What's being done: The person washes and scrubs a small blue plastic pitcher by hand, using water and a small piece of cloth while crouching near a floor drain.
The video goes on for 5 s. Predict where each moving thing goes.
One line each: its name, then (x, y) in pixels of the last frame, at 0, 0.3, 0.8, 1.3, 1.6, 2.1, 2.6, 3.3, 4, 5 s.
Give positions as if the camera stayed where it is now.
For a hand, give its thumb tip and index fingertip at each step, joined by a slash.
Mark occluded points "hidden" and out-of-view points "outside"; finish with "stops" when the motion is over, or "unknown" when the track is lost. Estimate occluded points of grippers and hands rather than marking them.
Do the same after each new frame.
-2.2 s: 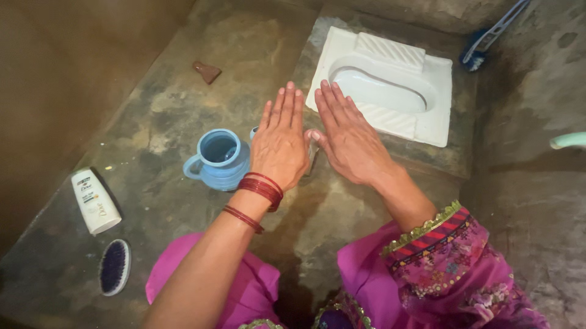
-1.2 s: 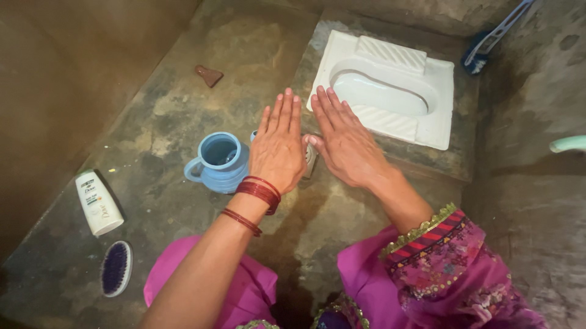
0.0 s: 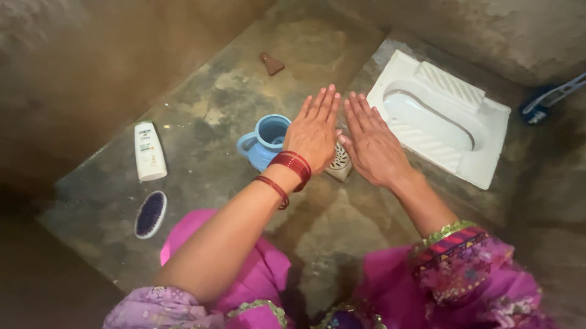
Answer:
blue plastic pitcher: (269, 144) (269, 144) (277, 143) (276, 140) (281, 144) (277, 135) (278, 132) (282, 129) (279, 129) (273, 125)
left hand: (337, 130)/(335, 95) (298, 119)/(292, 92) (285, 132)/(288, 127) (302, 154)/(303, 135) (302, 161)/(306, 139) (305, 157)/(307, 138) (302, 149)/(303, 130) (306, 149)/(308, 127) (297, 149)/(299, 120) (285, 125)/(281, 120)
right hand: (341, 136)/(349, 100) (317, 143)/(317, 108) (308, 150)/(303, 142) (297, 174)/(294, 173) (270, 150)/(268, 147) (267, 146)/(266, 141) (269, 145)/(268, 140) (269, 145)/(269, 139) (257, 143)/(259, 136) (255, 147)/(260, 137)

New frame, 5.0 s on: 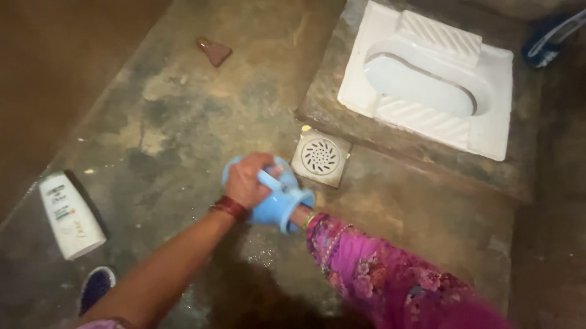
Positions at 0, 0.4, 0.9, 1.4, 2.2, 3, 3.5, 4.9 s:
blue plastic pitcher: (269, 195) (276, 188) (276, 191) (279, 185) (276, 192) (278, 191) (278, 194) (272, 196)
left hand: (279, 169)/(273, 163) (285, 155)/(275, 155) (284, 151)/(273, 156) (297, 151)/(285, 153) (285, 161)/(281, 160) (295, 155)/(285, 156) (300, 163)/(291, 163) (274, 161)/(275, 155)
right hand: (245, 201)/(249, 184) (247, 199)/(246, 190) (247, 206)/(246, 201) (243, 191)/(241, 183) (262, 193)/(261, 174) (245, 202)/(243, 189) (241, 192)/(243, 183) (261, 197)/(257, 184)

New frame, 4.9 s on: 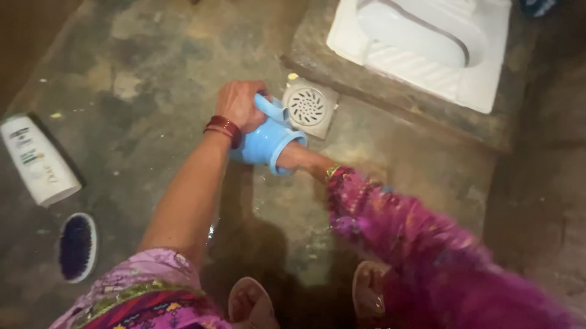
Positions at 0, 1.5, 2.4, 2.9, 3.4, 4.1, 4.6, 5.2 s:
blue plastic pitcher: (263, 141) (260, 123) (281, 114) (285, 108) (285, 106) (295, 105) (297, 128) (294, 130)
gray scrubbing pad: hidden (292, 122) (296, 121) (297, 113) hidden hidden (314, 113) (315, 112)
left hand: (265, 104)/(266, 98) (248, 83)/(245, 79) (285, 143)/(282, 72) (286, 130)/(283, 69) (293, 133)/(290, 77) (307, 128)/(287, 85) (285, 94)/(276, 102) (293, 91)/(287, 107)
right hand: (252, 141)/(248, 128) (297, 151)/(287, 134) (314, 134)/(295, 133) (294, 139)/(284, 117) (288, 130)/(296, 113) (305, 122)/(315, 95) (312, 138)/(308, 104) (319, 120)/(309, 100)

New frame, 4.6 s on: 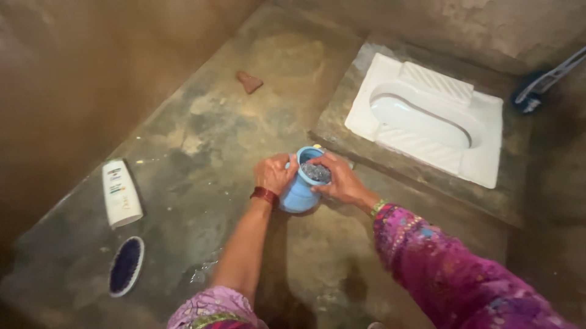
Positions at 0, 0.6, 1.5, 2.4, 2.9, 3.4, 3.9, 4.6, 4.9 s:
blue plastic pitcher: (302, 183) (300, 185) (295, 181) (292, 180) (289, 182) (297, 205) (296, 190) stops
gray scrubbing pad: (316, 171) (317, 172) (325, 180) (320, 172) (315, 172) (311, 194) (318, 190) (326, 186) hidden
left hand: (294, 157)/(287, 164) (300, 155)/(296, 167) (303, 153)/(300, 169) (297, 157)/(294, 174) (295, 163)/(295, 183) (290, 209)/(265, 170) (321, 194)/(299, 162) (322, 201)/(315, 174) (321, 186)/(310, 170)
right hand: (313, 190)/(311, 164) (320, 177)/(314, 163) (331, 173)/(327, 170) (324, 167)/(321, 168) (319, 168)/(316, 166) (313, 195)/(320, 194) (306, 177)/(305, 174) (331, 192)/(332, 194) (322, 183)/(324, 175)

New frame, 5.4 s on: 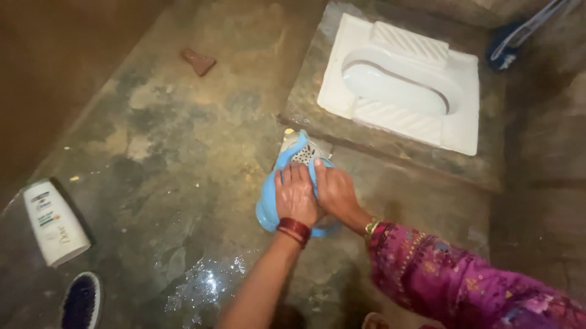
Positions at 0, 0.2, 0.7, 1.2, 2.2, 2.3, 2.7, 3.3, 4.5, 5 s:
blue plastic pitcher: (293, 195) (301, 199) (299, 216) (275, 182) (279, 187) (277, 182) (282, 182) (281, 183) (293, 208) (298, 196)
left hand: (318, 193)/(304, 168) (338, 213)/(315, 175) (303, 208)/(281, 185) (302, 186)/(293, 184) (297, 185)/(291, 186) (294, 182)/(288, 185) (292, 173)/(286, 175) (286, 175)/(277, 176) (294, 209)/(284, 185) (284, 158)/(283, 172)
right hand: (321, 179)/(319, 162) (342, 209)/(341, 198) (323, 207)/(331, 200) (294, 146)/(303, 165) (294, 156)/(304, 171) (295, 157)/(301, 172) (299, 161)/(304, 169) (291, 161)/(300, 173) (318, 217)/(321, 207) (301, 174)/(305, 189)

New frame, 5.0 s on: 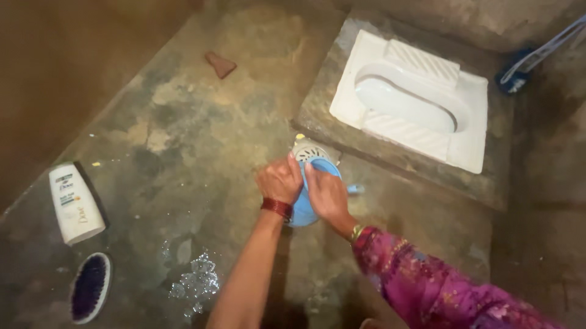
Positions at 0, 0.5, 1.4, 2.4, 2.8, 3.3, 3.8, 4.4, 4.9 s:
blue plastic pitcher: (304, 193) (291, 189) (296, 156) (278, 190) (275, 177) (273, 167) (266, 167) (271, 165) (281, 172)
gray scrubbing pad: (309, 189) (303, 183) (323, 192) (327, 170) (294, 166) hidden hidden hidden hidden
left hand: (293, 154)/(291, 168) (272, 155)/(272, 168) (368, 157)/(340, 166) (269, 144)/(242, 158) (262, 169)/(248, 166) (280, 151)/(271, 161) (268, 140)/(264, 158) (289, 144)/(278, 157) (294, 157)/(284, 166)
right hand: (308, 171)/(311, 186) (301, 193)/(309, 191) (337, 172)/(313, 173) (350, 157)/(329, 154) (289, 173)/(301, 145) (280, 185)/(284, 157) (276, 181)/(274, 159) (289, 147)/(283, 134) (284, 129)/(278, 124)

